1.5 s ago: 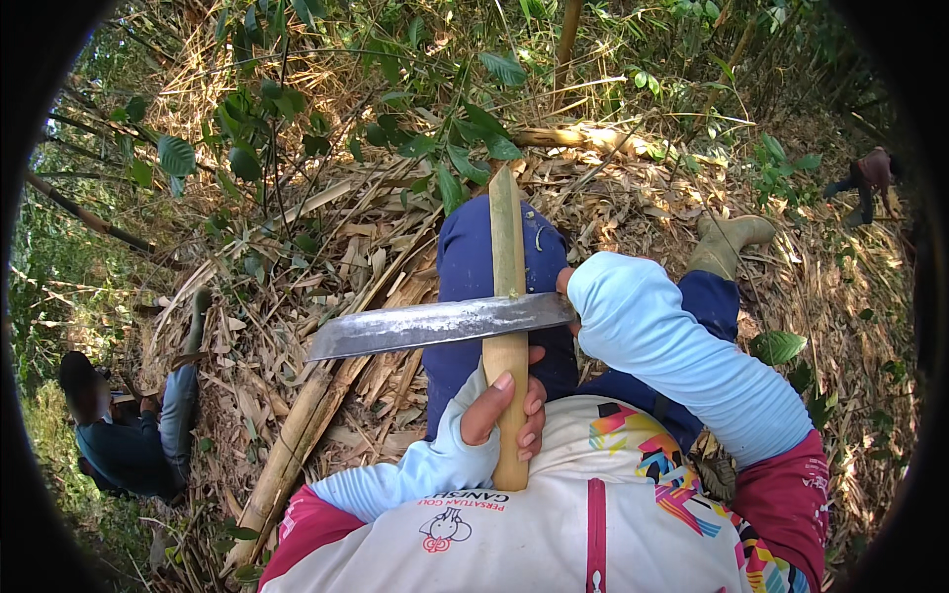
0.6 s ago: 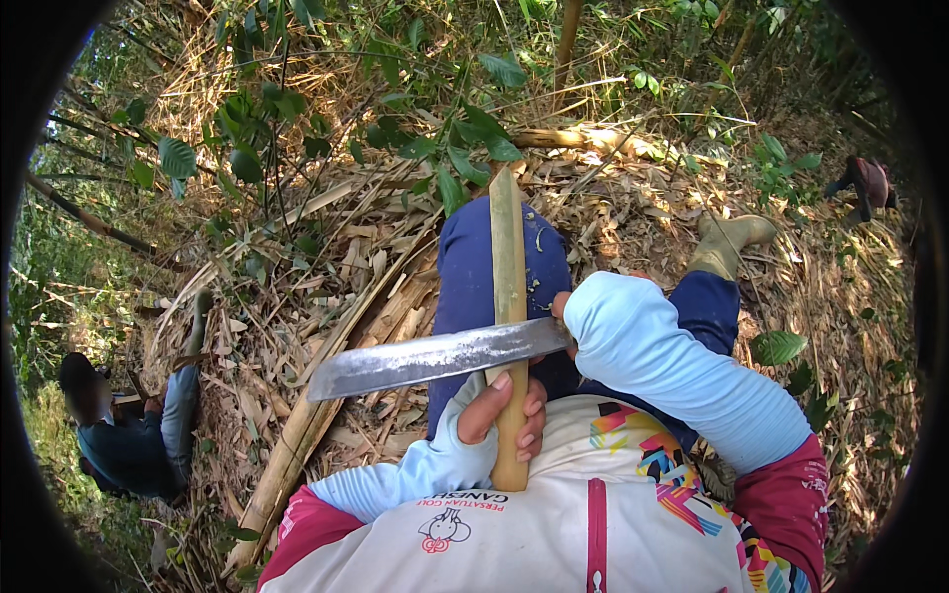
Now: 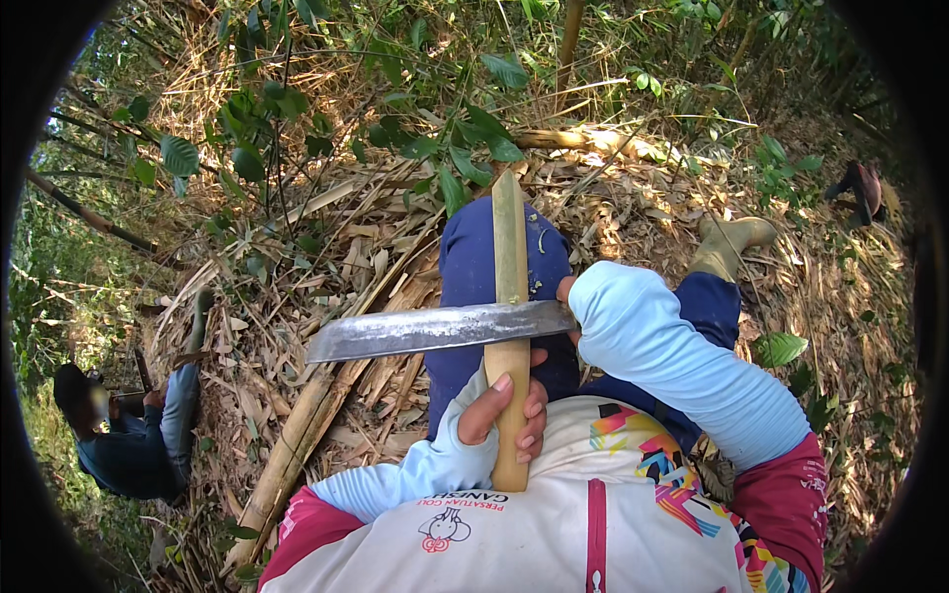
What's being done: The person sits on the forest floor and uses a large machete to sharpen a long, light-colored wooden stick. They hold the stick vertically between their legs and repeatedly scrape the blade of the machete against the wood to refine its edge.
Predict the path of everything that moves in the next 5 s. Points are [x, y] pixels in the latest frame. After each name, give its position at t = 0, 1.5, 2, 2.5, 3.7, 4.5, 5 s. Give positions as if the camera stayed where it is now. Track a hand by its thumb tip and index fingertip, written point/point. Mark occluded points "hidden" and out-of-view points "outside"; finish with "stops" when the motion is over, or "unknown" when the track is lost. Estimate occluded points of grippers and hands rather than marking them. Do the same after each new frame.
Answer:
large steel machete: [474, 325] [476, 364] [482, 337] [483, 329] [477, 362] [481, 361] [483, 328]
pointed light-colored wooden stick: [509, 345] [513, 327] [514, 310] [510, 350] [514, 327] [516, 323] [512, 349]
left hand: [504, 375]/[541, 355] [513, 378]/[530, 408] [512, 375]/[540, 358] [512, 373]/[540, 355] [512, 377]/[533, 410] [518, 375]/[531, 410] [516, 376]/[540, 362]
right hand: [579, 329]/[571, 305] [583, 354]/[572, 325] [589, 339]/[582, 310] [588, 336]/[583, 302] [585, 348]/[575, 323] [585, 349]/[579, 319] [592, 337]/[586, 307]

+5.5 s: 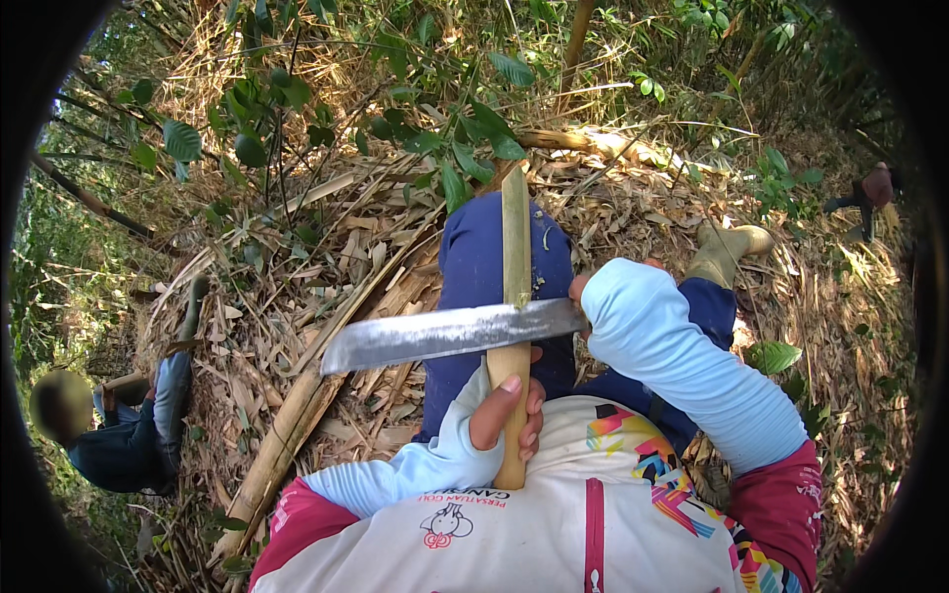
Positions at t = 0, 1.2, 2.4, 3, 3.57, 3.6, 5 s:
large steel machete: [483, 326] [472, 360] [488, 306] [483, 312] [483, 319] [483, 320] [469, 361]
pointed light-colored wooden stick: [512, 348] [518, 326] [513, 332] [513, 336] [511, 340] [511, 341] [518, 325]
left hand: [516, 375]/[536, 356] [516, 374]/[532, 404] [516, 379]/[529, 356] [515, 376]/[531, 361] [516, 378]/[528, 353] [516, 379]/[528, 353] [517, 372]/[531, 400]
right hand: [587, 323]/[583, 291] [580, 354]/[571, 323] [594, 315]/[589, 287] [583, 328]/[581, 291] [587, 329]/[585, 296] [587, 330]/[586, 297] [575, 357]/[567, 327]

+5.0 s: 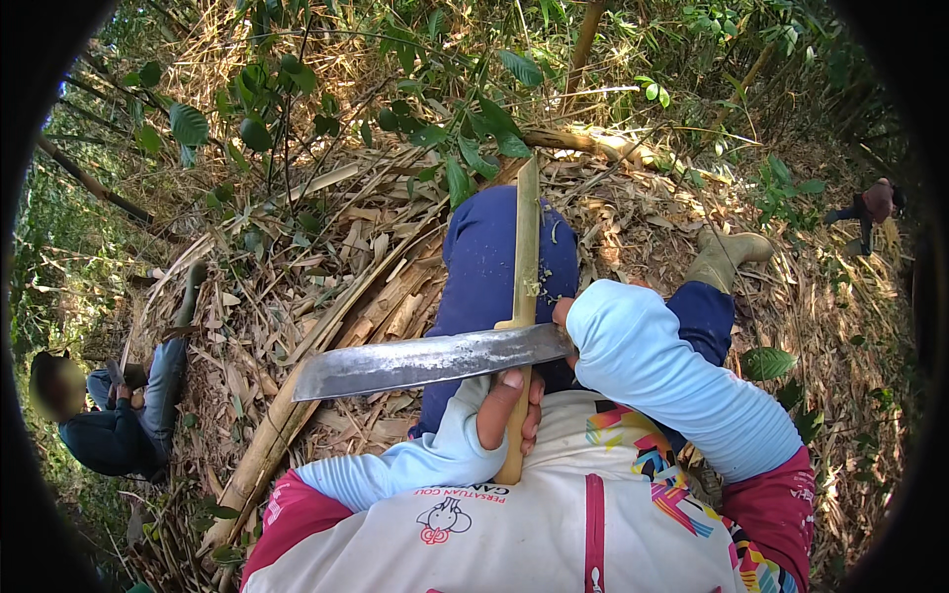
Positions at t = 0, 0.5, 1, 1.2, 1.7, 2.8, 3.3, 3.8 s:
large steel machete: [472, 353] [469, 352] [469, 350] [469, 352] [474, 341] [495, 290] [476, 351] [477, 349]
left hand: [521, 364]/[533, 393] [521, 368]/[533, 394] [520, 369]/[532, 396] [520, 369]/[533, 397] [522, 369]/[534, 397] [519, 372]/[527, 371] [523, 369]/[531, 396] [521, 373]/[534, 398]
right hand: [578, 351]/[570, 322] [577, 348]/[569, 321] [575, 349]/[571, 325] [577, 349]/[570, 326] [583, 341]/[579, 305] [599, 312]/[596, 280] [584, 354]/[576, 325] [589, 349]/[576, 316]

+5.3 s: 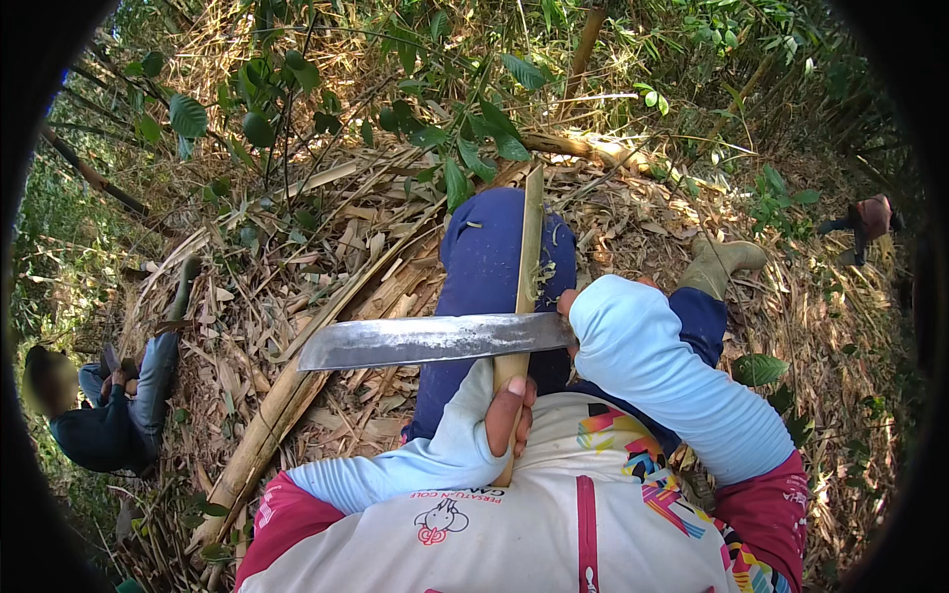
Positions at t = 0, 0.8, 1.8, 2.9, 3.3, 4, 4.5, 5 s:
large steel machete: [473, 337] [479, 331] [485, 297] [491, 272] [472, 367] [476, 322] [476, 337] [483, 317]
pointed light-colored wooden stick: [525, 308] [526, 304] [523, 329] [524, 322] [523, 323] [520, 296] [516, 308] [511, 337]
left hand: [523, 373]/[526, 398] [522, 375]/[527, 395] [520, 379]/[522, 395] [518, 374]/[524, 390] [521, 372]/[529, 400] [498, 358]/[535, 380] [496, 361]/[536, 353] [495, 365]/[536, 354]
right hand: [583, 335]/[574, 312] [592, 346]/[581, 313] [586, 318]/[589, 289] [594, 302]/[596, 275] [577, 362]/[579, 339] [577, 339]/[575, 310] [582, 338]/[582, 305] [587, 336]/[584, 302]

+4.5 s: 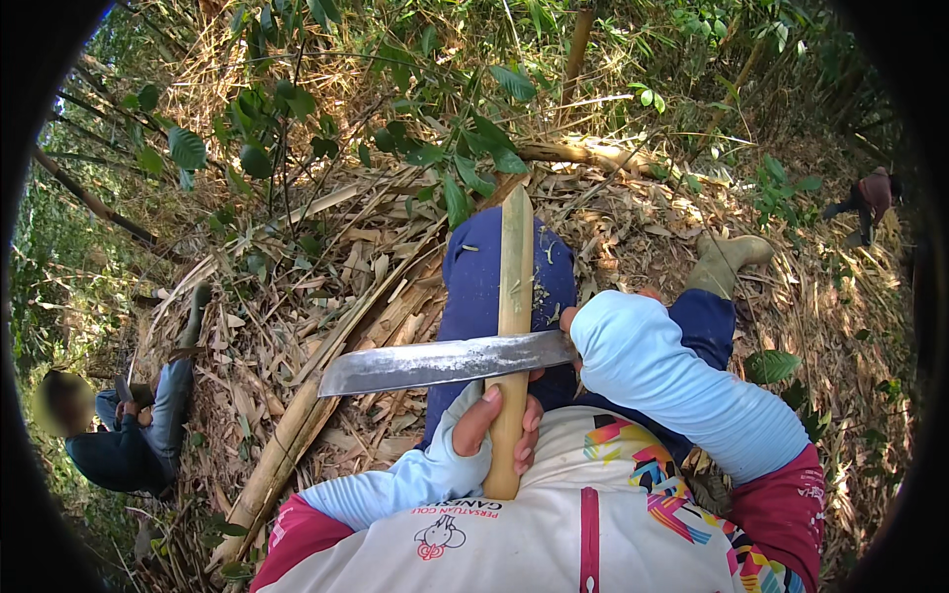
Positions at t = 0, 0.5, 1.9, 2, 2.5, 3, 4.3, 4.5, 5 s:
large steel machete: [479, 357] [485, 336] [494, 325] [501, 260] [525, 166] [618, 270] [695, 296] [722, 250] [634, 189]
pointed light-colored wooden stick: [515, 328] [511, 357] [508, 347] [516, 342] [512, 342] [513, 339] [462, 341] [514, 334] [525, 340]
left hand: [496, 382]/[538, 371] [496, 386]/[538, 372] [496, 387]/[538, 371] [498, 385]/[540, 370] [496, 383]/[538, 370] [492, 378]/[540, 368] [454, 373]/[488, 340] [513, 368]/[534, 338] [537, 363]/[536, 339]
right hand: [584, 352]/[583, 319] [589, 350]/[585, 315] [602, 314]/[597, 286] [603, 282]/[603, 254] [612, 217]/[620, 196] [618, 315]/[626, 304] [674, 328]/[679, 310] [681, 315]/[691, 280] [637, 286]/[654, 259]

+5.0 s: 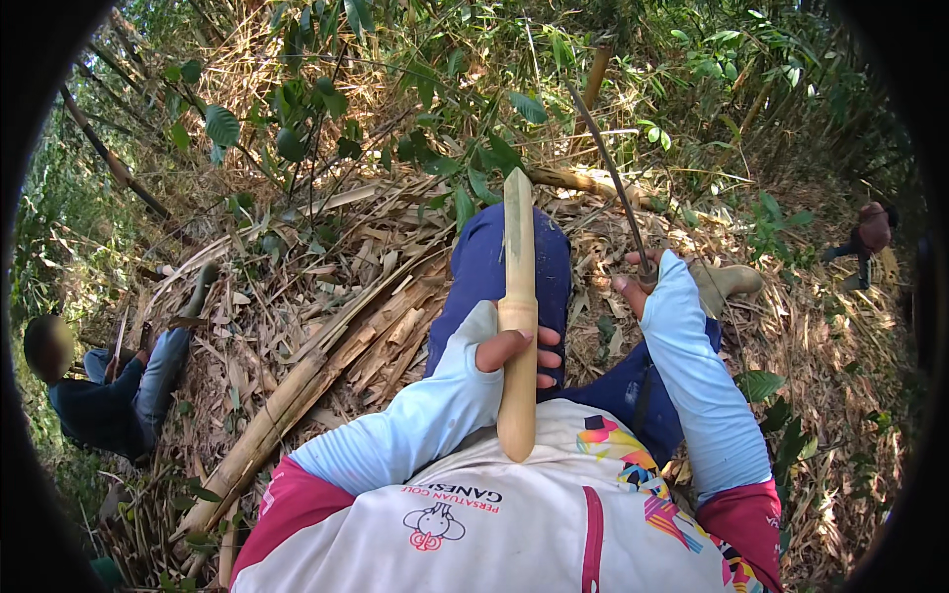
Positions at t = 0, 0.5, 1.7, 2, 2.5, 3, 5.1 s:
large steel machete: [623, 197] [492, 318] [486, 330] [487, 332] [497, 291] [498, 278] [508, 222]
pointed light-colored wooden stick: [517, 310] [517, 339] [508, 342] [509, 303] [511, 320] stops
left hand: [527, 326]/[527, 314] [520, 336]/[536, 348] stops
right hand: [622, 282]/[638, 261] [587, 338]/[577, 306] [582, 329]/[579, 306] [586, 330]/[582, 306] [595, 315]/[588, 291] [595, 304]/[594, 281] [593, 255]/[601, 236]

